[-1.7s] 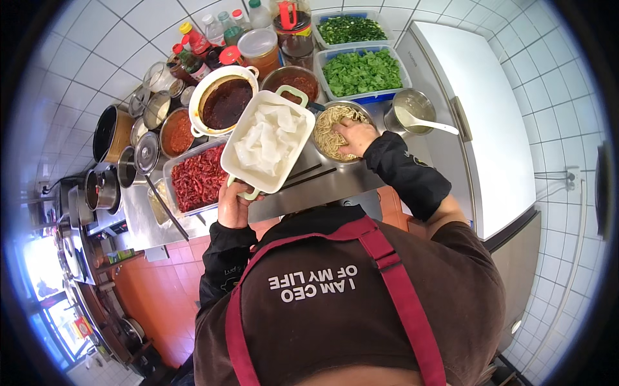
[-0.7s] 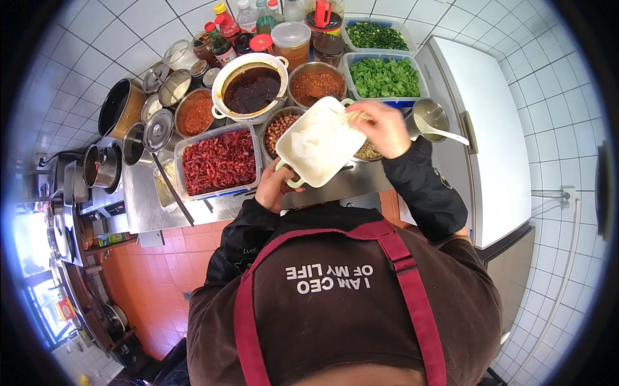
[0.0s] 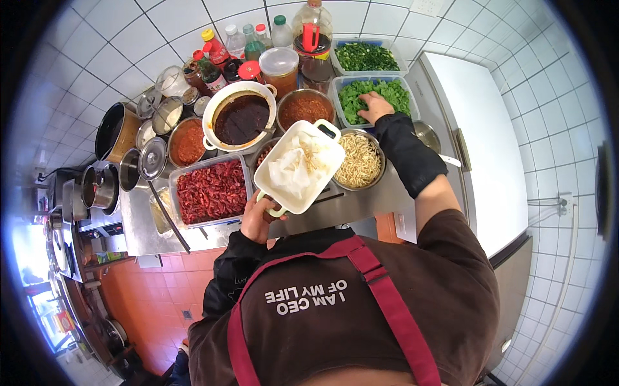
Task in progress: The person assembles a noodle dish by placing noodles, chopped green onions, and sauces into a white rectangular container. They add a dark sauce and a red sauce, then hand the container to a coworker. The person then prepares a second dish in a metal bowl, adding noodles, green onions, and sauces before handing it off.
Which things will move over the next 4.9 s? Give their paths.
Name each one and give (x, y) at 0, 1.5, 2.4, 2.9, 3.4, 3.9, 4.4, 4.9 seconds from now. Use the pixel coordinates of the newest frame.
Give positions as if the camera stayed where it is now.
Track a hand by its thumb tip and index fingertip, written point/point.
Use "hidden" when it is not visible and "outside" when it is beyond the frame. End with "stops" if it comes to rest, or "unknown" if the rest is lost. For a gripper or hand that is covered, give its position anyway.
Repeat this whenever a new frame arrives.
white rectangular dish with handles: (299, 167) (331, 119) (334, 116) (332, 116) (323, 115) (327, 114) (332, 115) (328, 112)
pinch of pale sprouts: (311, 151) (329, 115) (335, 112) (338, 113) (330, 110) hidden hidden hidden
bunch of cilantro: (366, 100) (340, 103) (351, 96) (358, 93) (350, 95) (340, 100) (345, 101) (337, 100)
left hand: (272, 204)/(277, 187) (306, 149)/(312, 137) (306, 145)/(312, 132) (306, 145)/(313, 134) (299, 143)/(307, 136) (303, 144)/(310, 133) stops
right hand: (362, 111)/(362, 97) (363, 108)/(344, 106) (363, 85)/(355, 69) (389, 45)/(385, 36) (370, 99)/(368, 81) (352, 102)/(344, 90) (360, 89)/(355, 84) (366, 91)/(359, 83)

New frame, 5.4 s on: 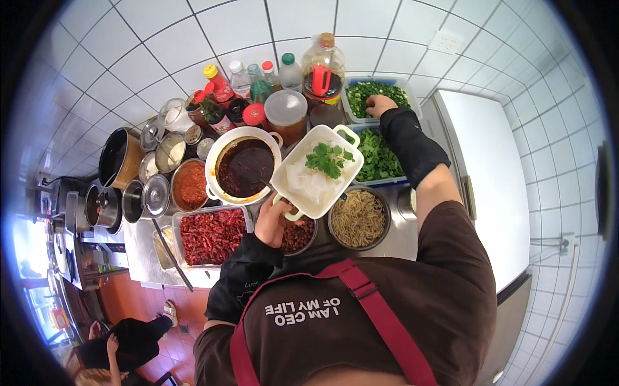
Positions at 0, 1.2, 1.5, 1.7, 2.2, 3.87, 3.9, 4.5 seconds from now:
white rectangular dish with handles: (316, 171) (328, 160) (327, 161) (324, 161) (316, 163) (133, 259) (133, 258) (133, 238)
bunch of cilantro: (328, 159) (337, 152) (335, 149) (334, 150) (326, 151) (130, 251) (130, 250) (130, 231)
pinch of chopped green onions: (368, 101) (340, 141) (335, 167) (334, 167) (325, 170) (138, 261) (137, 259) (138, 238)
left hand: (288, 206)/(295, 190) (302, 194)/(308, 178) (300, 194)/(306, 178) (298, 196)/(301, 178) (288, 200)/(291, 180) (140, 286)/(138, 276) (138, 285)/(137, 276) (140, 263)/(139, 252)
right hand: (368, 111)/(368, 102) (346, 141)/(339, 136) (348, 139)/(338, 133) (354, 112)/(348, 108) (365, 112)/(363, 110) (152, 200)/(155, 191) (152, 199)/(155, 191) (152, 180)/(154, 181)

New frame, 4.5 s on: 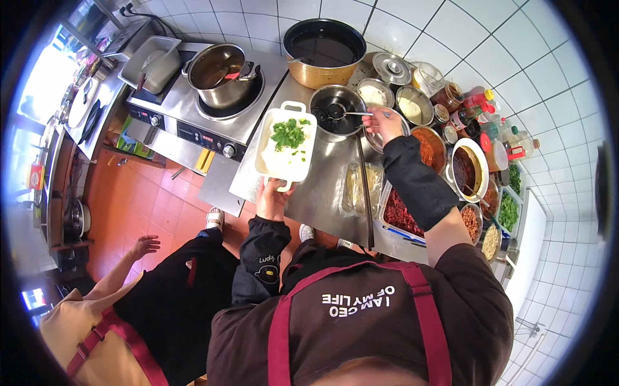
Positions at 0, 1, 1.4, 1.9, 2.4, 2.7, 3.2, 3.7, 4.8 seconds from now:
white rectangular dish with handles: (286, 145) (299, 131) (291, 131) (284, 137) (294, 130) (295, 131) (296, 133) (321, 139) (418, 189)
bunch of cilantro: (288, 134) (305, 121) (294, 119) (288, 124) (295, 117) (299, 120) (298, 123) (327, 128) (427, 177)
small metal ladle: (348, 113) (317, 96) (348, 100) (350, 111) (330, 116) (329, 99) (351, 103) hidden hidden
dark sauce bottle with red flip cap: (465, 117) (465, 117) (465, 117) (465, 117) (465, 117) (465, 117) (465, 117) (465, 117) (523, 146)
left hand: (279, 183)/(277, 167) (287, 169)/(285, 152) (282, 169)/(279, 152) (276, 174)/(274, 158) (284, 168)/(283, 154) (283, 170)/(283, 155) (281, 171)/(281, 158) (299, 178)/(299, 161) (395, 234)/(392, 212)
right hand: (373, 108)/(368, 110) (347, 96)/(340, 95) (373, 99)/(367, 100) (375, 107)/(369, 109) (369, 106)/(361, 108) (361, 98)/(353, 96) (372, 103)/(366, 103) (377, 137)/(373, 123) (533, 119)/(529, 116)

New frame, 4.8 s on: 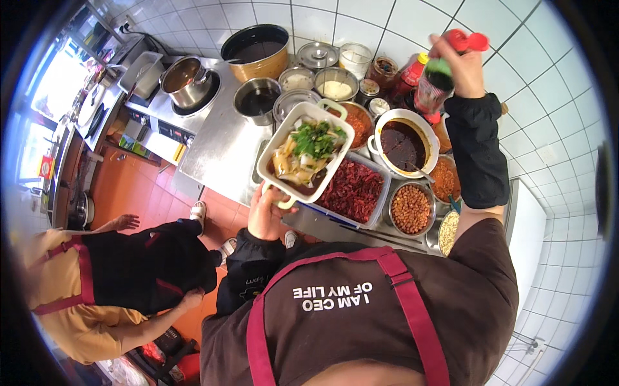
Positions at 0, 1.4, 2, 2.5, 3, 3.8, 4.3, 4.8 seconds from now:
white rectangular dish with handles: (306, 152) (306, 171) (307, 163) (305, 155) (311, 155) (330, 160) (329, 160) (353, 155)
bunch of cilantro: (315, 139) (319, 154) (319, 150) (315, 143) (321, 144) (341, 151) (340, 150) (364, 148)
dark sauce bottle with red flip cap: (436, 82) (359, 146) (389, 133) (401, 76) (398, 88) stops
metal chili oil spoon: hidden hidden hidden (422, 170) (422, 170) (409, 142) (400, 158) (410, 145)
left hand: (278, 195)/(280, 175) (278, 199)/(286, 180) (277, 196)/(285, 179) (279, 195)/(283, 177) (282, 190)/(286, 179) (297, 191)/(304, 176) (298, 189)/(305, 177) (323, 181)/(330, 168)
right hand: (431, 42)/(432, 44) (351, 160)/(360, 154) (382, 97)/(385, 98) (405, 48)/(410, 52) (426, 85)/(433, 84) (422, 158)/(420, 147) (420, 167)/(415, 164) (444, 162)/(436, 156)

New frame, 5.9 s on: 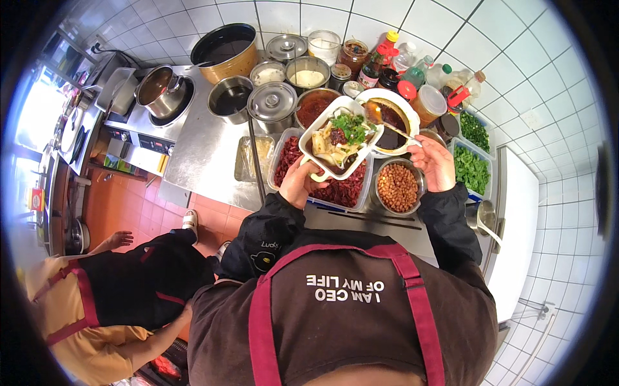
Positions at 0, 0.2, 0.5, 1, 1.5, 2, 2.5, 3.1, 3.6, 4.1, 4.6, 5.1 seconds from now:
white rectangular dish with handles: (340, 137) (332, 139) (304, 150) (227, 203) (197, 313) (199, 372) (154, 373) (124, 374) (114, 375) outside outside outside
bunch of cilantro: (351, 126) (342, 127) (313, 138) (229, 189) (187, 307) (191, 369) (148, 370) (120, 372) (110, 373) outside outside outside
metal chili oil spoon: (389, 124) (405, 123) (400, 134) hidden hidden hidden hidden hidden hidden hidden hidden hidden
left hand: (316, 168)/(320, 153) (307, 172)/(312, 157) (274, 188)/(283, 173) (221, 255)/(223, 236) (222, 346)/(216, 331) outside/(213, 383) outside/(170, 382) (136, 385)/(135, 383) (124, 385)/(124, 383) outside outside outside/(123, 385)
right hand: (426, 143)/(416, 138) (430, 141)/(423, 136) (396, 140)/(402, 125) (253, 153)/(266, 155) (191, 250)/(191, 248) (170, 348)/(178, 349) (135, 356)/(140, 356) (111, 362)/(115, 361) (103, 367)/(106, 366) (116, 383)/(118, 381) (128, 385)/(129, 382) outside

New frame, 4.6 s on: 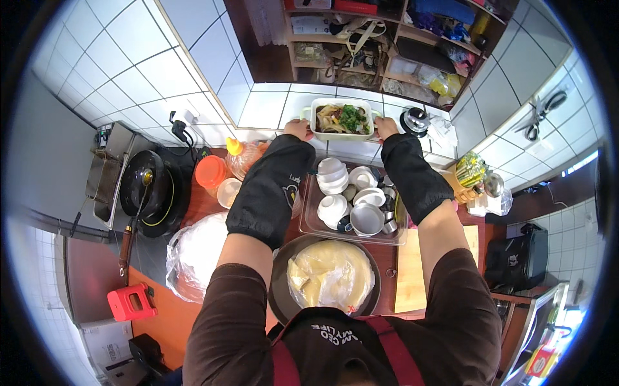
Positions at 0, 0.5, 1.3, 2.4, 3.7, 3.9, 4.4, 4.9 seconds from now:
clear plastic jar of soybeans: (230, 193) (230, 193) (235, 198) (318, 95) (319, 97) (315, 96) (319, 219) (306, 127)
clear plastic jar lid: (229, 192) (229, 192) (236, 191) (394, 255) (377, 259) (376, 259) (356, 210) (367, 228)
left hand: (305, 117)/(307, 119) (324, 197)/(328, 193) (218, 278)/(218, 270) (310, 113)/(309, 74) (310, 110)/(308, 75) (310, 112)/(303, 75) (326, 244)/(313, 184) (302, 145)/(297, 104)
right hand: (375, 115)/(374, 124) (363, 125)/(371, 136) (238, 205)/(234, 181) (383, 268)/(397, 239) (366, 272)/(380, 242) (366, 272)/(380, 242) (345, 235)/(358, 174) (357, 245)/(373, 210)

